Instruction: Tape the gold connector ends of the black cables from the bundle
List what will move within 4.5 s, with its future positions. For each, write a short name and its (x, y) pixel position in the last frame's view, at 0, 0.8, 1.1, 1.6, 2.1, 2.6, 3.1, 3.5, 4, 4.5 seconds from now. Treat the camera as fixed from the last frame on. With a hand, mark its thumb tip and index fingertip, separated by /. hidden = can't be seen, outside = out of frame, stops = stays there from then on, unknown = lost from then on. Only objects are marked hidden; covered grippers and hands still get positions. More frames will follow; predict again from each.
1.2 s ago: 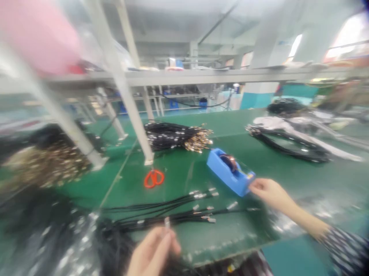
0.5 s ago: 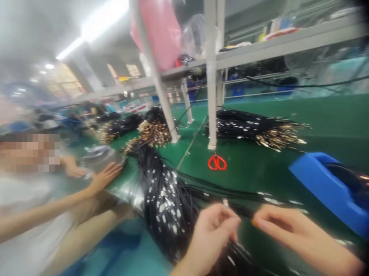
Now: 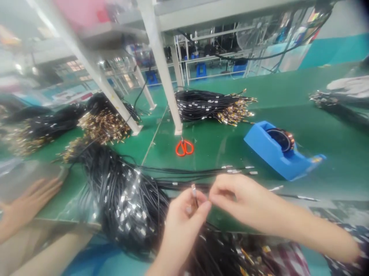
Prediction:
black cable with metal connector: (194, 193) (193, 188) (199, 190) (199, 191) (200, 192) (196, 193) (194, 192) (193, 194) (193, 192) (197, 203)
small piece of amber tape: hidden hidden (205, 189) (200, 190) (201, 190) (198, 194) (196, 195) (194, 197) (193, 194) hidden
left hand: (211, 201)/(207, 207) (206, 196)/(203, 195) (204, 196)/(199, 184) (203, 197)/(200, 185) (198, 191)/(200, 191) (201, 197)/(197, 204) (200, 196)/(195, 204) (196, 195)/(198, 205) (201, 196)/(196, 200) (204, 204)/(201, 215)
right hand: (214, 197)/(217, 208) (210, 194)/(215, 204) (207, 192)/(210, 197) (201, 190)/(207, 198) (200, 193)/(206, 202) (203, 190)/(198, 191) (200, 190)/(205, 200) (193, 190)/(200, 202) (194, 188)/(198, 198) (194, 201)/(200, 204)

